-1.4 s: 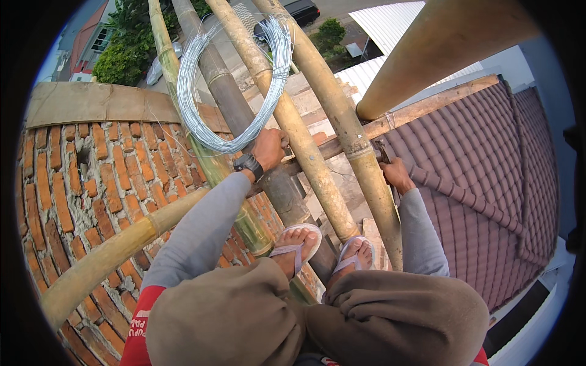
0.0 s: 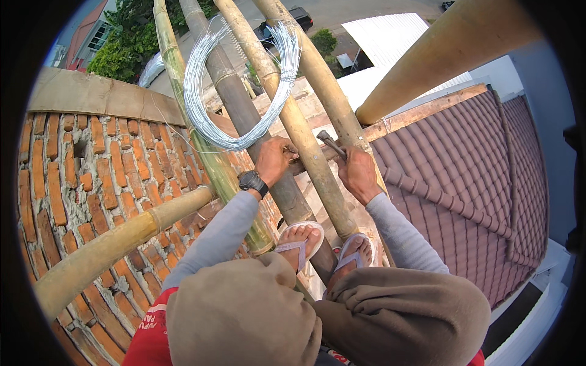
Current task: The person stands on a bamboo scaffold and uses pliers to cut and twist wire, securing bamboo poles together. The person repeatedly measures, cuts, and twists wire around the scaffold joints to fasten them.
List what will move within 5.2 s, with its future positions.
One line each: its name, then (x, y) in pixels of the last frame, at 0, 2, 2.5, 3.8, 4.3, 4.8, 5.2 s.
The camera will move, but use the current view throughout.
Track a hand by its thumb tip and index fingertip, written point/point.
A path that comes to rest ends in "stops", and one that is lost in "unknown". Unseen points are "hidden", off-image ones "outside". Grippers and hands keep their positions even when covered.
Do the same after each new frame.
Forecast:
metal pincer pliers: (333, 145) (321, 149) (320, 159) (340, 138) (346, 151) (340, 153) (346, 163)
short wire tie: hidden (311, 165) hidden (319, 160) stops
left hand: (295, 154)/(293, 146) (315, 165)/(314, 160) (304, 156)/(320, 156) (325, 176)/(308, 162) (327, 176)/(311, 161) (326, 175)/(312, 161) (320, 170)/(311, 161)
right hand: (338, 160)/(342, 151) (325, 161)/(333, 159) (323, 172)/(333, 177) (370, 156)/(339, 150) (364, 159)/(355, 149) (351, 162)/(338, 150) (368, 170)/(364, 155)

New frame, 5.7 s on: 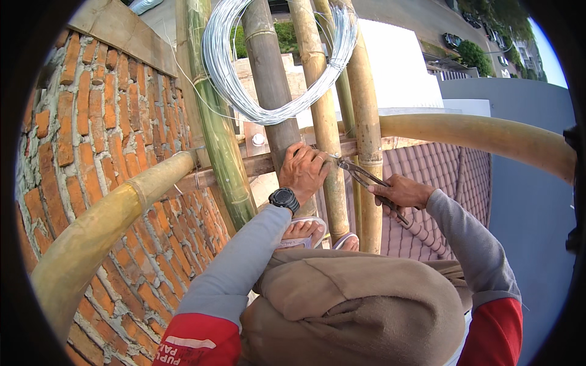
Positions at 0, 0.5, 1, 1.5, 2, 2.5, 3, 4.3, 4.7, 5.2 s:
metal pincer pliers: (366, 179) (367, 158) (369, 184) (369, 204) (388, 191) (349, 193) (394, 192) (395, 187) (392, 187) (369, 186)
left hand: (329, 164)/(324, 158) (333, 171)/(324, 157) (331, 169)/(323, 157) (350, 201)/(366, 179) (384, 197)/(381, 190) (356, 214)/(364, 210) (380, 199)/(381, 193) (379, 190)/(382, 189) (385, 195)/(385, 174) (363, 216)/(360, 195)
right hand: (370, 190)/(384, 202) (388, 166)/(381, 144) (381, 183)/(379, 206) (362, 213)/(365, 223) (398, 204)/(406, 198) (340, 236)/(345, 232) (397, 203)/(405, 193) (402, 194)/(409, 187) (388, 192)/(399, 194) (381, 202)/(388, 218)

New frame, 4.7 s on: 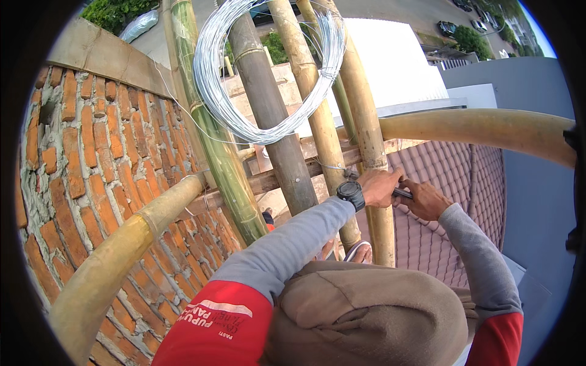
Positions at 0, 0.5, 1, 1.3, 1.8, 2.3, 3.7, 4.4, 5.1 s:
metal pincer pliers: (399, 190) (375, 193) (364, 174) (336, 127) (267, 134) (310, 111) (327, 78) (341, 91) (374, 120)
long wire strand: hidden hidden hidden (170, 97) (169, 162) (181, 183) (238, 265) (292, 217) (316, 177)
left hand: (393, 199)/(391, 178) (372, 223)/(368, 202) (368, 170)/(380, 154) (311, 140)/(295, 135) (253, 170)/(239, 171) (250, 184)/(237, 183) (200, 342)/(195, 332) (258, 263)/(246, 247) (295, 191)/(292, 178)
right hand: (395, 196)/(407, 197) (388, 208)/(397, 223) (385, 204)/(385, 194) (327, 162)/(323, 156) (270, 155)/(268, 136) (305, 130)/(311, 122) (314, 94)/(330, 103) (332, 93)/(332, 110) (354, 118)/(343, 119)

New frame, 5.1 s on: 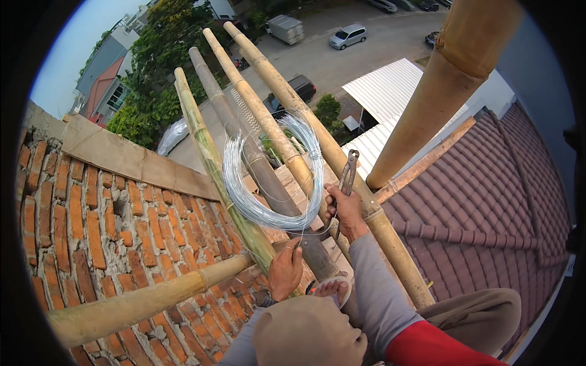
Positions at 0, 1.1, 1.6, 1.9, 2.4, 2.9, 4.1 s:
metal pincer pliers: (347, 179) (304, 183) (297, 197) (311, 169) (307, 208) (299, 156) (377, 212)
long wire strand: (307, 235) (288, 252) (279, 279) (233, 300) (193, 238) (104, 149) (233, 144)
left hand: (299, 249)/(298, 241) (283, 280)/(281, 276) (266, 309)/(268, 307) (253, 338)/(254, 332) (169, 271)/(176, 268) (50, 266)/(56, 245) (191, 179)/(207, 165)
right hand: (329, 185)/(325, 188) (309, 201)/(318, 194) (310, 196)/(309, 192) (315, 178)/(321, 174) (317, 197)/(311, 198) (300, 172)/(302, 165) (367, 224)/(355, 205)

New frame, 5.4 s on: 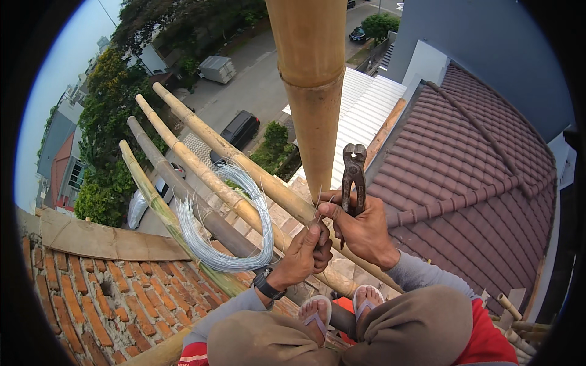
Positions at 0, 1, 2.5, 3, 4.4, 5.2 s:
metal pincer pliers: (353, 183) (338, 199) (336, 262) (339, 261) (368, 226) (354, 226)
long wire strand: (316, 209) (310, 229) (257, 253) (254, 253) (205, 252) (211, 228)
left hand: (311, 224)/(322, 245) (314, 227)/(332, 238) (160, 199)/(168, 195) (150, 203)/(154, 195) (332, 236)/(329, 203) (290, 219)/(292, 189)
right hand: (322, 207)/(319, 204) (319, 217)/(319, 216) (325, 280)/(321, 283) (331, 253)/(333, 280) (320, 251)/(331, 245) (355, 243)/(363, 229)

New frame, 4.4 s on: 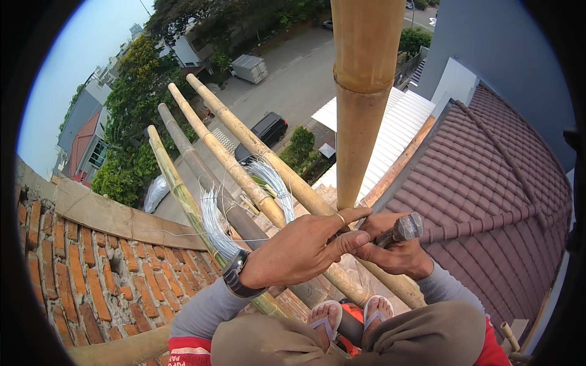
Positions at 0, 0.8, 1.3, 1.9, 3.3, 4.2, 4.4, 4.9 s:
metal pincer pliers: (396, 232) (378, 234) (380, 219) (376, 225) (378, 235) (379, 238) (379, 240) (382, 249)
long wire strand: (233, 240) (241, 218) (240, 227) (243, 230) (345, 233) (347, 240) (347, 242) (352, 252)
left hand: (364, 237)/(363, 206) (321, 219)/(325, 190) (327, 223)/(334, 202) (336, 234)/(342, 218) (340, 239)/(347, 225) (345, 242)/(339, 239) (346, 244)/(340, 245) (352, 254)/(347, 256)
right hand: (348, 253)/(358, 248) (378, 250)/(387, 238) (400, 238)/(390, 220) (391, 235)/(390, 214) (395, 245)/(390, 229) (392, 246)/(390, 229) (393, 245)/(390, 229) (394, 249)/(398, 241)

